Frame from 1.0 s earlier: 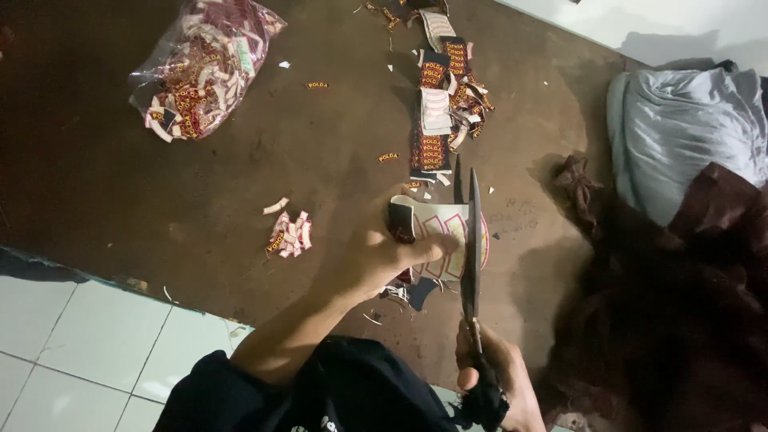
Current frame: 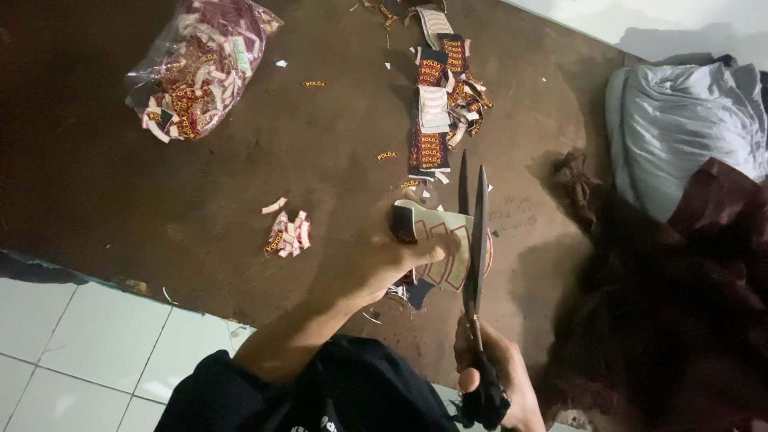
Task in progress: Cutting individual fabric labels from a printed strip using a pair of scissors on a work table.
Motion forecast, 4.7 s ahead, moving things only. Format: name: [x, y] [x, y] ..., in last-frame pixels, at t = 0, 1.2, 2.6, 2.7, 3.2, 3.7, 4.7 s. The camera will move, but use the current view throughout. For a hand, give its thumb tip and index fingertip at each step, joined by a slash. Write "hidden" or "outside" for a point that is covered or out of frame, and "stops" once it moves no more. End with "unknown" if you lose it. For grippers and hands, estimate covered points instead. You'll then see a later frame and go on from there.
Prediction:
large black-handled scissors: [474, 300] [474, 301] [474, 304] [464, 306] [447, 305] [448, 298] [448, 294]
printed fabric label strip with white backing: [442, 242] [442, 245] [385, 194] [385, 194] [383, 195] [393, 190] [404, 199]
left hand: [455, 250]/[431, 218] [458, 252]/[433, 226] [396, 198]/[384, 175] [395, 193]/[380, 172] [401, 210]/[381, 175] [423, 216]/[402, 187] [412, 232]/[397, 180]
right hand: [465, 370]/[470, 368] [471, 372]/[471, 366] [459, 359]/[461, 359] [450, 359]/[462, 365] [436, 368]/[449, 363] [447, 373]/[443, 359] [453, 367]/[448, 360]

